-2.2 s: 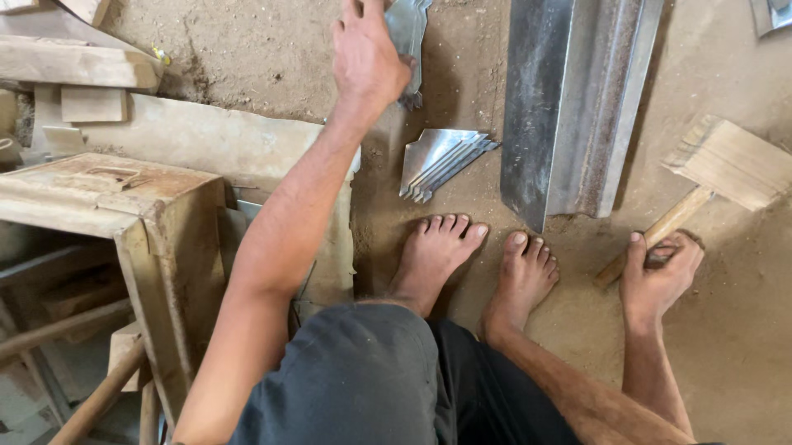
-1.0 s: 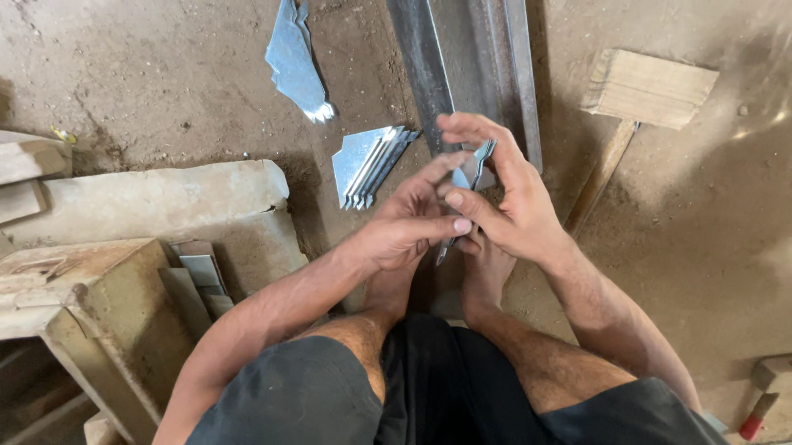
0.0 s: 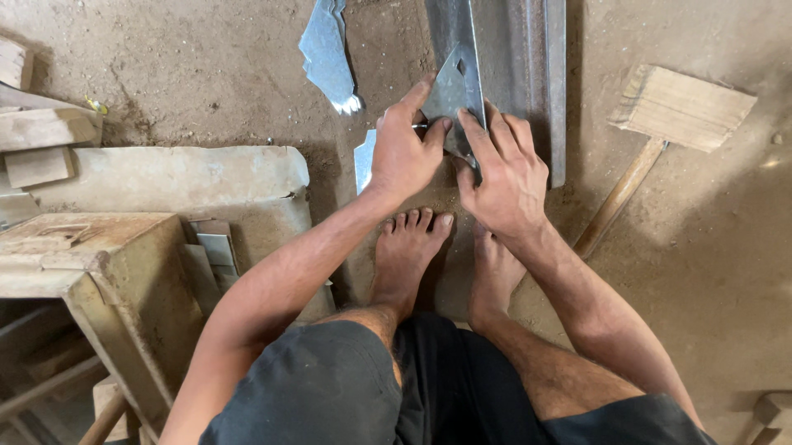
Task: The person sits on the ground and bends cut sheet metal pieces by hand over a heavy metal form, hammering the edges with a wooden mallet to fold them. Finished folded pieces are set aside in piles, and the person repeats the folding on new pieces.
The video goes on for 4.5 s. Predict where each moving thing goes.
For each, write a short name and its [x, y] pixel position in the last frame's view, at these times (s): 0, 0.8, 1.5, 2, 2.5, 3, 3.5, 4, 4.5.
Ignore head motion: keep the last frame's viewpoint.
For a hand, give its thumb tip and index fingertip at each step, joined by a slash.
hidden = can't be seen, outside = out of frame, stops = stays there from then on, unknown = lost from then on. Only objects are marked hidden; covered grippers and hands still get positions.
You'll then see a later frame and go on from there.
wooden mallet: [662, 133] [664, 133] [607, 111] [664, 111] [582, 79] [621, 87] [747, 53] [728, 82] [714, 103]
cut sheet metal piece: [454, 99] [436, 74] [470, 78] [473, 76] stops
left hand: [446, 121]/[430, 70] [431, 86]/[411, 42] [466, 94]/[456, 38] [469, 92]/[456, 37] [468, 93]/[458, 41] [471, 91]/[461, 38] [475, 91]/[464, 40] [472, 94]/[467, 51] [475, 93]/[471, 71]
right hand: [470, 167]/[465, 110] [608, 216]/[634, 211] [585, 224]/[574, 222] [602, 202]/[597, 213] [581, 189]/[561, 202] [630, 198]/[614, 209] [687, 203]/[659, 216] outside/[767, 260] [653, 223]/[635, 235]

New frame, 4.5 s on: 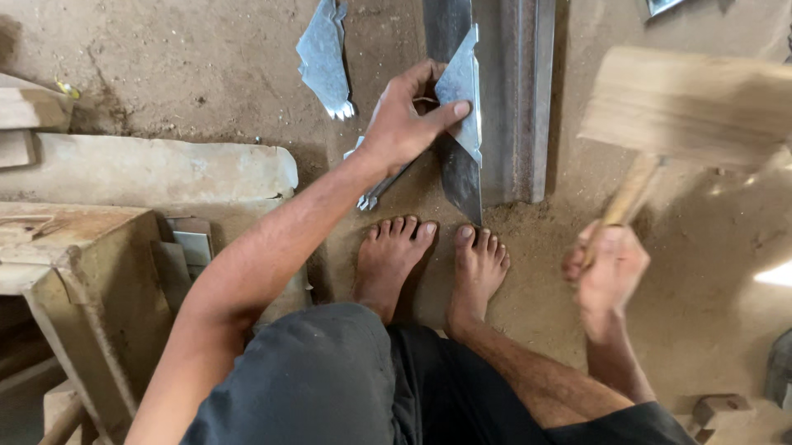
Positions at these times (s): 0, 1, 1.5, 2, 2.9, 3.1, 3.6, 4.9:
wooden mallet: [668, 136] [702, 181] [723, 210] [734, 81] [746, 226] [724, 92] [555, 142] [618, 166]
left hand: [465, 110]/[461, 89] [467, 108]/[458, 89] [466, 106]/[449, 89] [465, 110]/[443, 88] [472, 111]/[440, 66] [473, 111]/[438, 64] [474, 114]/[441, 68] [492, 104]/[454, 60]
right hand: [614, 238]/[598, 249] [711, 254]/[682, 242] [606, 219]/[610, 214] [635, 201]/[604, 213] [694, 231]/[632, 216] [661, 198]/[594, 212] [554, 219]/[543, 236] [578, 234]/[599, 233]

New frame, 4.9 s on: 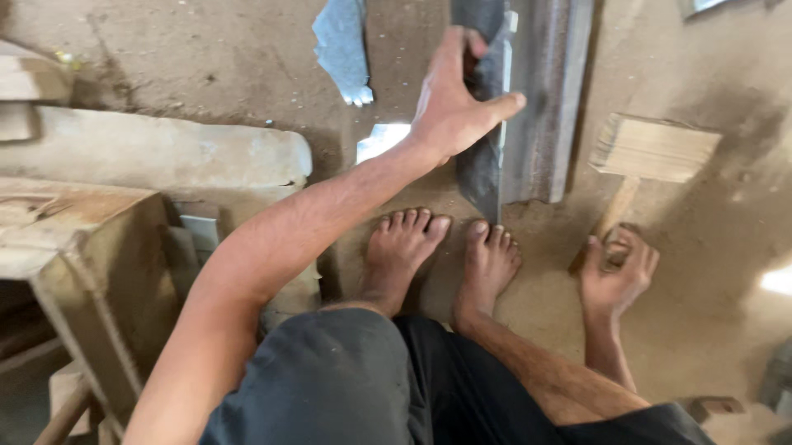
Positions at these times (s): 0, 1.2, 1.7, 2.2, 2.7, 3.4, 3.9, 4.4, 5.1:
cut sheet metal piece: [497, 74] [371, 147] stops
cut sheet metal piece: hidden [335, 15] [329, 8] [347, 18] [340, 20] [466, 145] [491, 202] [333, 22] [409, 72]
left hand: [521, 103]/[484, 53] [341, 43]/outside [320, 20]/outside [346, 65]/outside [324, 55]/outside [443, 196]/[464, 117] [479, 242]/[505, 173] [342, 54]/outside [409, 117]/[410, 41]
right hand: [594, 238]/[615, 239] [587, 226]/[609, 228] [585, 225]/[610, 226] [586, 223]/[608, 225] [585, 224]/[608, 225] [529, 213]/[575, 171] [478, 223]/[514, 149] [509, 208]/[529, 173] [515, 190]/[538, 158]

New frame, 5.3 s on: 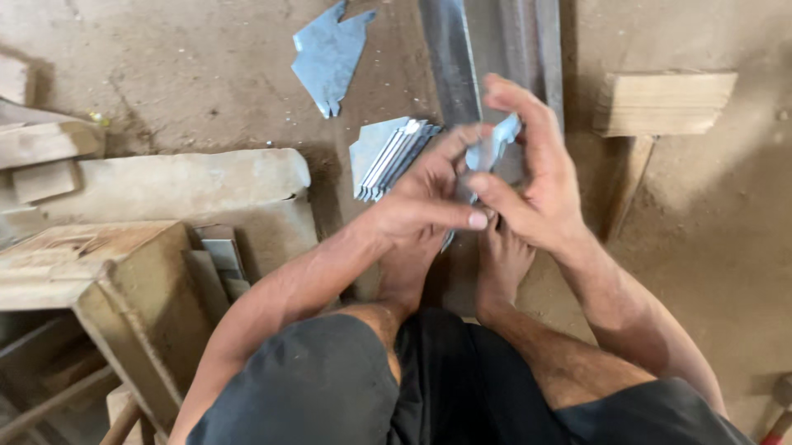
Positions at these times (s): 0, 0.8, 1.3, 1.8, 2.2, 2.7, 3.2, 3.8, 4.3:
wooden mallet: [652, 126] [652, 126] [652, 126] [652, 126] [652, 126] [659, 121] [576, 97] [644, 68] [590, 55]
cut sheet metal piece: [483, 158] [448, 97] [449, 94] [447, 92] [448, 93] [428, 63] [460, 65] [468, 59] [467, 54]
left hand: [468, 218]/[483, 130] [462, 127]/[428, 60] [446, 123]/[424, 64] [447, 117]/[430, 61] [443, 108]/[430, 50] [428, 76]/[406, 22] [460, 81]/[443, 22] [465, 74]/[447, 14] [467, 77]/[450, 17]
right hand: [478, 181]/[503, 106] [472, 167]/[468, 103] [465, 158]/[463, 105] [469, 157]/[463, 102] [465, 166]/[480, 109] [622, 215]/[630, 209] [574, 210]/[553, 213] [604, 182]/[598, 197] [590, 162]/[562, 182]

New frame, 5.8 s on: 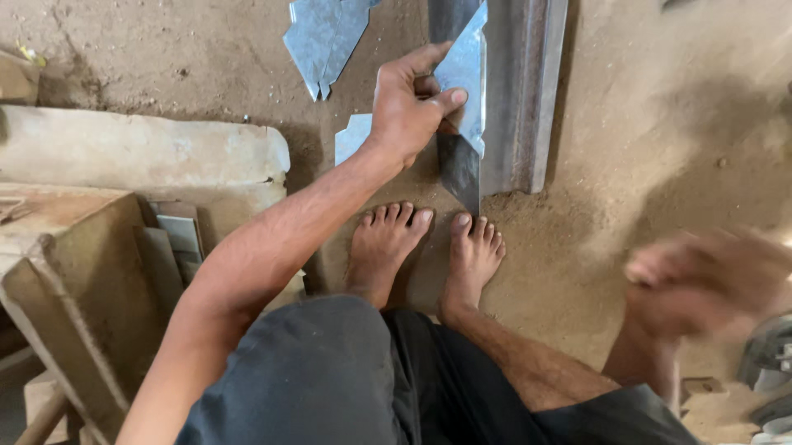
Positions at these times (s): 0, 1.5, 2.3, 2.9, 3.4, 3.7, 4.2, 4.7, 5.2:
wooden mallet: hidden [720, 295] [690, 86] [729, 255] [708, 69] [725, 99] [573, 124] [727, 199] [631, 156]
cut sheet metal piece: [465, 77] [466, 75] [466, 68] stops
left hand: [463, 97]/[456, 46] [465, 90]/[454, 74] [466, 88]/[444, 68] [466, 84]/[438, 43] [467, 89]/[437, 43] [468, 86]/[437, 39] [465, 91]/[436, 43] [467, 86]/[435, 41] [493, 89]/[455, 43]
right hand: [725, 249]/[671, 243] [643, 260]/[605, 254] [639, 192]/[587, 206] [690, 221]/[624, 216] [636, 180]/[581, 201] [658, 189]/[595, 195] [554, 204]/[535, 225] [702, 215]/[621, 204] [577, 224]/[599, 219]

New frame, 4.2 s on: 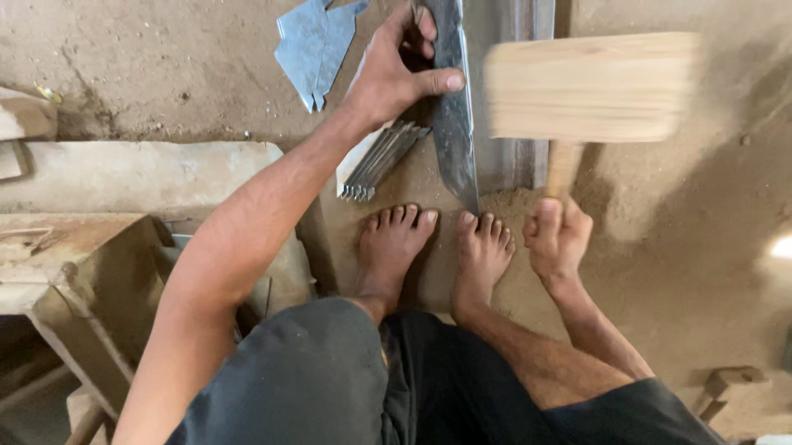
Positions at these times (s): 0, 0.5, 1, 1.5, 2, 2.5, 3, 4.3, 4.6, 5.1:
wooden mallet: [579, 114] [753, 185] [651, 138] [647, 138] [649, 133] [652, 133] [649, 141] stops
cut sheet metal piece: [452, 64] [453, 60] [455, 66] [359, 141] [343, 148] stops
cut sheet metal piece: [316, 47] [316, 47] [316, 47] [316, 47] [339, 29] [347, 29] [374, 22] [433, 85] stops
left hand: [463, 89]/[430, 42] [464, 83]/[428, 40] [490, 85]/[447, 41] [363, 156]/[346, 99] [333, 73]/[301, 6] [329, 68]/[315, 4] [371, 24]/outside [423, 122]/[400, 46] [428, 112]/[419, 50] [433, 112]/[418, 54]
right hand: [563, 198]/[547, 219] [726, 203]/[635, 196] [596, 213]/[619, 207] [589, 205]/[617, 202] [588, 204]/[616, 200] [590, 203]/[618, 200] [557, 181]/[616, 161] [449, 158]/[449, 109] stops

